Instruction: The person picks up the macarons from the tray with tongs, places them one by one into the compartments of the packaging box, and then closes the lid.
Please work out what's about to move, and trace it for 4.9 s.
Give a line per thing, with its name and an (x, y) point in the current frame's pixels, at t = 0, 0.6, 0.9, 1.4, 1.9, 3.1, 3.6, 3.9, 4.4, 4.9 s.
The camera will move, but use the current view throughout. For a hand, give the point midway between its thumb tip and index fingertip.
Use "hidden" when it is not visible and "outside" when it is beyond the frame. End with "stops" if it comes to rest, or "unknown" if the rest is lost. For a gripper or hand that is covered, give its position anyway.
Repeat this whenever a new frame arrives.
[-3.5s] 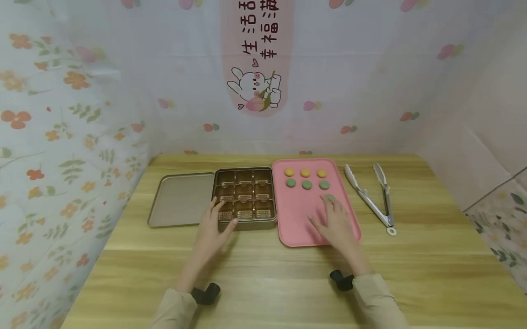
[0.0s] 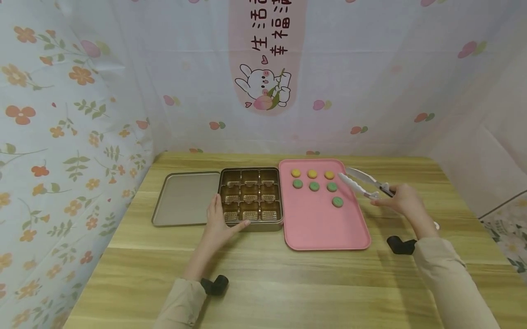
metal tongs: (379, 192) (373, 185) (368, 183) (366, 180) (367, 179) (338, 180) (321, 192) (318, 198) stops
yellow macaron: (329, 175) (329, 175) (329, 175) (329, 175) (330, 172) (294, 172) (274, 190) (270, 202) (272, 206) (267, 216)
right hand: (384, 204) (376, 191) (373, 191) (372, 189) (372, 188) (340, 183) (323, 197) (321, 202) stops

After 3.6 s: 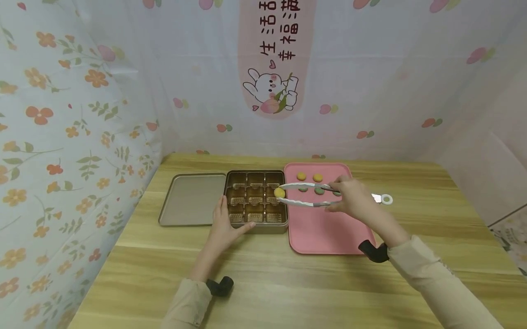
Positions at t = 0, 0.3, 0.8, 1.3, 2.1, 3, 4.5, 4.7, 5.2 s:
metal tongs: (327, 196) (324, 202) (325, 203) (325, 201) (348, 183) (350, 183) (341, 184) (336, 185) (334, 190)
yellow macaron: (280, 193) (275, 205) (277, 209) (272, 218) stops
yellow macaron: (318, 177) (318, 177) (318, 177) (318, 177) (318, 177) (318, 177) (304, 174) (297, 177) (293, 184)
right hand: (329, 201) (326, 206) (324, 208) (326, 206) (354, 186) (356, 190) (345, 187) (339, 189) (337, 195)

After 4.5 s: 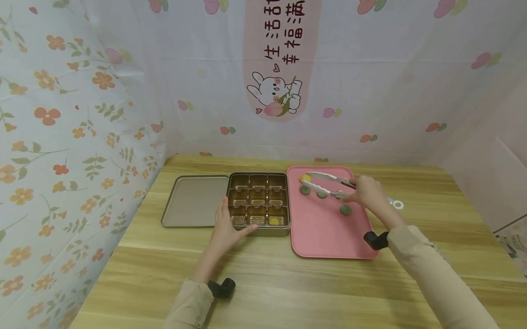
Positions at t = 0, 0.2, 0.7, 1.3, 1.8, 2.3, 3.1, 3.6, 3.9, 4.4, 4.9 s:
metal tongs: (343, 188) (339, 188) (336, 194) (328, 179) (327, 177) (329, 178) (331, 173) (307, 189) (298, 196) (294, 201) (325, 177)
yellow macaron: (307, 177) (299, 180) (295, 187) (296, 186) (297, 186) (301, 185) (295, 176) (270, 195) (263, 206) (260, 212) (259, 216)
right hand: (348, 191) (342, 193) (339, 199) (332, 184) (329, 180) (331, 181) (331, 179) (309, 194) (302, 202) (298, 206) (327, 182)

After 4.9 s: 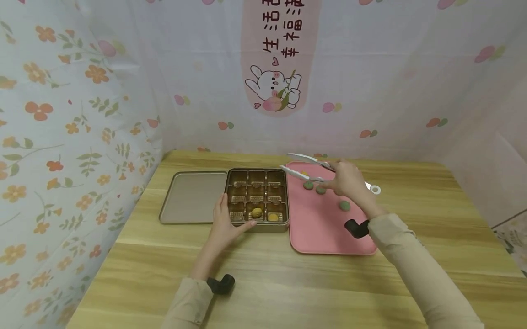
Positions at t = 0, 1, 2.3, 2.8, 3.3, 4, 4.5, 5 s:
metal tongs: (324, 173) (334, 174) (336, 169) (320, 173) (287, 190) (275, 199) (311, 178) (359, 180)
yellow macaron: (303, 174) (303, 174) (301, 165) (280, 171) (247, 194) (237, 217) stops
right hand: (327, 178) (340, 181) (342, 176) (325, 181) (291, 195) (278, 204) (313, 180) (361, 185)

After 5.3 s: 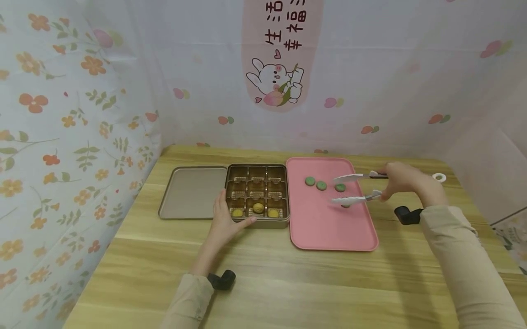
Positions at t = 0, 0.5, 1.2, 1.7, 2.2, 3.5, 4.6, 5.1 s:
metal tongs: (380, 185) (387, 187) (387, 186) (366, 179) (341, 171) (328, 166) (371, 183) (376, 186)
green macaron: (345, 203) (345, 203) (342, 198) (321, 190) (295, 185) (274, 196) stops
right hand: (381, 187) (392, 191) (390, 190) (371, 183) (343, 175) (331, 166) (377, 192) (382, 194)

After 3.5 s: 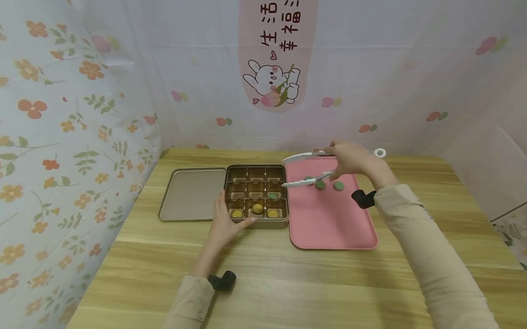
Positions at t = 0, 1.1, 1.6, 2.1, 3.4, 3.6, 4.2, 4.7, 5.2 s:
metal tongs: (326, 165) (369, 181) (375, 185) (380, 185) (325, 174) (317, 175) (298, 179) (324, 174) (353, 189)
green macaron: (338, 186) (338, 186) (338, 186) (339, 185) (285, 177) (276, 179) (260, 187) (256, 195) (256, 195)
right hand: (329, 165) (376, 190) (381, 192) (389, 194) (335, 182) (325, 183) (303, 185) (329, 178) (361, 197)

